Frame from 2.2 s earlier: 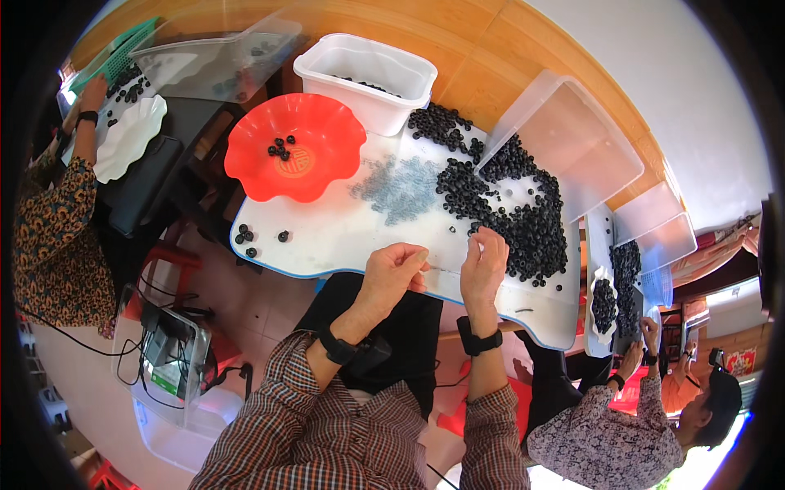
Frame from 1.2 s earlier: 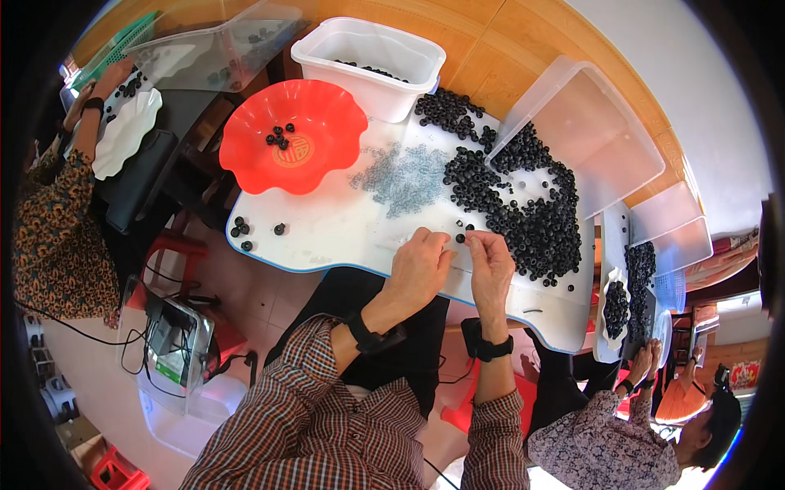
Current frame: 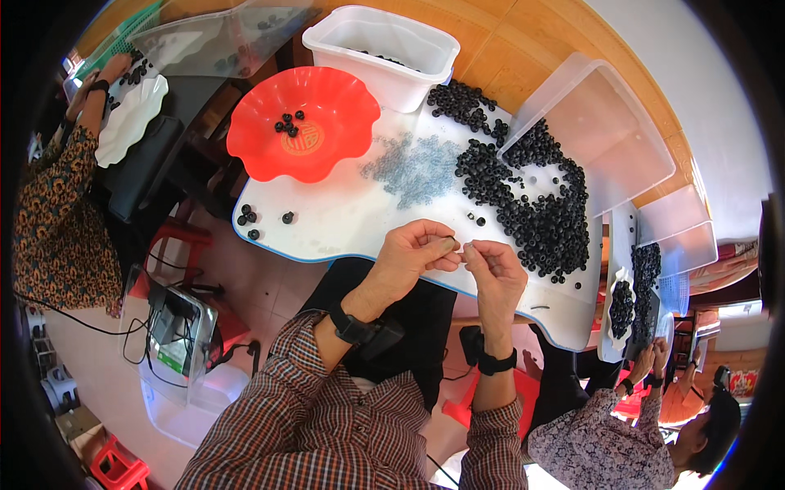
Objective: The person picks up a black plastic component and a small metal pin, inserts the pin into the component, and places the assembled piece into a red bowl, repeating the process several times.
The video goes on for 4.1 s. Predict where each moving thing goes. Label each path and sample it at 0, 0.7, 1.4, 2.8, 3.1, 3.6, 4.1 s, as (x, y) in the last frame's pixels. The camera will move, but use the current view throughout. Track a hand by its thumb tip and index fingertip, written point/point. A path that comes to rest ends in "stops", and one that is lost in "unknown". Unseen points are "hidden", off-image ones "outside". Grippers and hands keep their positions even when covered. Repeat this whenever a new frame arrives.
black plastic wheel component: (456, 246) (436, 248) (433, 252) (422, 243) (427, 245) stops
black plastic cap component: (480, 222) (480, 222) (480, 222) (455, 240) (452, 246) (441, 247) (440, 247)
left hand: (447, 241)/(453, 236) (430, 242)/(442, 238) (426, 247)/(441, 243) (419, 236)/(436, 235) stops
right hand: (470, 252)/(474, 245) (446, 257)/(453, 250) (448, 252)/(453, 248) (459, 244)/(456, 231) (453, 252)/(454, 241) (440, 256)/(447, 245) (439, 257)/(445, 246)

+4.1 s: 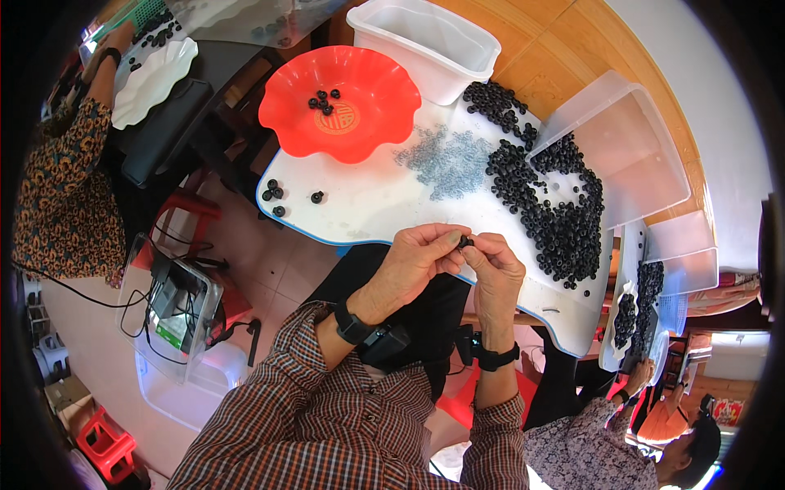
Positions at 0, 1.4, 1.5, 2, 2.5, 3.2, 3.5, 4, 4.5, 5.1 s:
black plastic wheel component: (462, 241) (457, 245) (457, 245) hidden hidden (461, 248) (463, 248) hidden hidden (478, 254)
black plastic cap component: (470, 243) (464, 245) (464, 246) hidden hidden hidden hidden hidden hidden (489, 254)
left hand: (452, 234)/(467, 229) (452, 233)/(460, 227) (451, 233)/(460, 228) (463, 242)/(463, 240) (454, 235)/(468, 231) (447, 236)/(469, 235) (451, 236)/(470, 237) (458, 238)/(470, 236) (466, 249)/(475, 245) (475, 265)/(480, 245)
right hand: (466, 251)/(473, 241) (461, 252)/(467, 243) (461, 253)/(467, 244) (456, 254)/(464, 250) (476, 253)/(480, 244) (482, 260)/(481, 252) (482, 259)/(482, 251) (470, 260)/(473, 247) (472, 262)/(478, 252) (490, 261)/(489, 252)

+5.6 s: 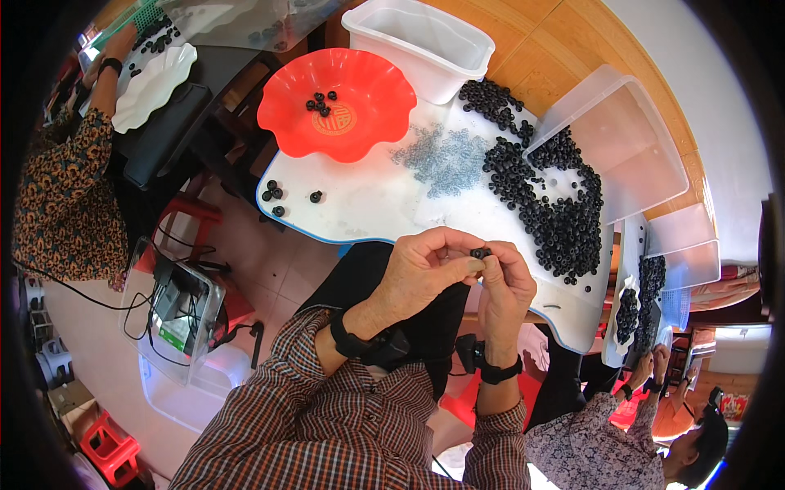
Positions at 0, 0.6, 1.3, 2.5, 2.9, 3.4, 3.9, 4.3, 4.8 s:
black plastic wheel component: (477, 254) (476, 253) (473, 253) (464, 251) (460, 245) (379, 164) (337, 112) stops
left hand: (474, 264)/(479, 246) (466, 251)/(479, 242) (465, 247)/(476, 252) (454, 238)/(472, 245) (451, 230)/(469, 239) (371, 154)/(388, 160) (336, 142)/(362, 141) (406, 188)/(424, 196) (412, 201)/(425, 206)
right hand: (488, 258)/(486, 248) (482, 261)/(484, 254) (475, 261)/(479, 258) (481, 259)/(476, 256) (482, 257)/(477, 254) (470, 259)/(466, 260) (472, 245)/(471, 244) (470, 210)/(470, 198) (461, 202)/(465, 199)

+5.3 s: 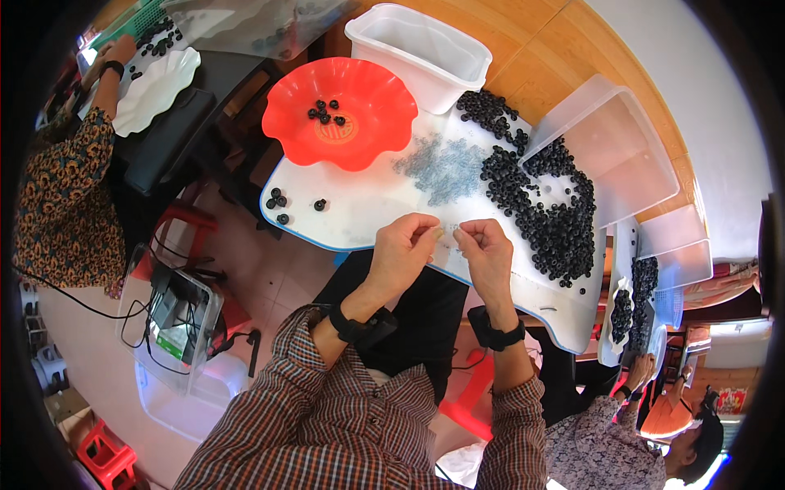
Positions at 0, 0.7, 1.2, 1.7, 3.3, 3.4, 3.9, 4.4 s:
left hand: (437, 233)/(437, 225) (450, 232)/(447, 238) (470, 229)/(466, 226) (476, 230)/(473, 218) (471, 238)/(482, 242) (471, 240)/(482, 242) (469, 247)/(475, 249) (467, 247)/(473, 251)
right hand: (459, 233)/(463, 231) (459, 244)/(462, 241) (485, 251)/(489, 249) (504, 233)/(506, 232) (488, 255)/(489, 251) (486, 257)/(486, 253) (481, 262)/(483, 259) (472, 260)/(477, 257)

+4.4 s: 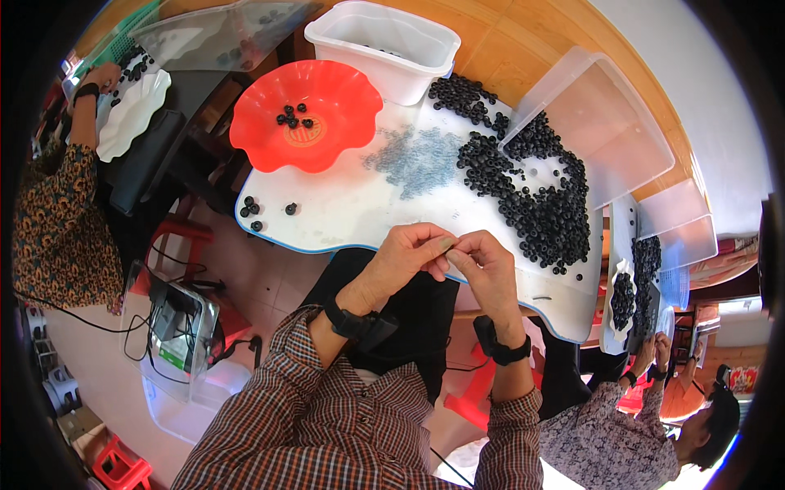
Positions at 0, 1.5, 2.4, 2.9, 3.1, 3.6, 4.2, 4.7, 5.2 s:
black plastic wheel component: hidden hidden (442, 241) (443, 251) (447, 253) (452, 255) (458, 266) (454, 270) (444, 278)
black plastic cap component: hidden (483, 203) (463, 231) (455, 246) (462, 250) (458, 257) hidden hidden hidden
right hand: (453, 252)/(458, 249) (491, 209)/(491, 199) (465, 237)/(466, 228) (459, 251)/(458, 238) (462, 256)/(462, 244) (456, 265)/(463, 255) (458, 275)/(462, 264) (456, 277)/(460, 268) (452, 287)/(458, 281)

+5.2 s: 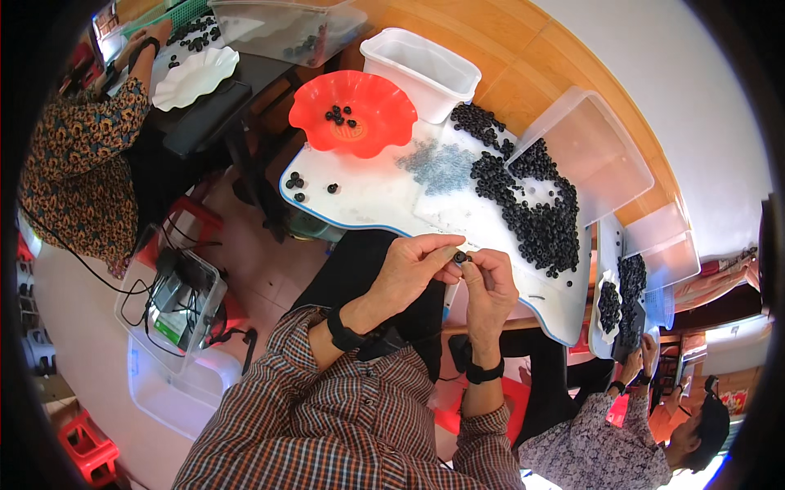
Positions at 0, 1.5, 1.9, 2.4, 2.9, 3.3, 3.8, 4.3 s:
black plastic wheel component: (460, 257) (424, 237) (367, 153) (355, 114) stops
left hand: (452, 250)/(463, 242) (417, 223)/(430, 225) (361, 139)/(374, 146) (352, 134)/(363, 137) (378, 158)/(390, 154) (424, 208)/(434, 209) (429, 221)/(439, 223) (437, 227)/(444, 230)
right hand: (466, 264)/(471, 258) (445, 271)/(447, 266) (443, 280)/(444, 276) (493, 258)/(495, 249) (506, 242)/(508, 217) (506, 237)/(510, 216) (490, 234)/(490, 216) (481, 232)/(485, 222)

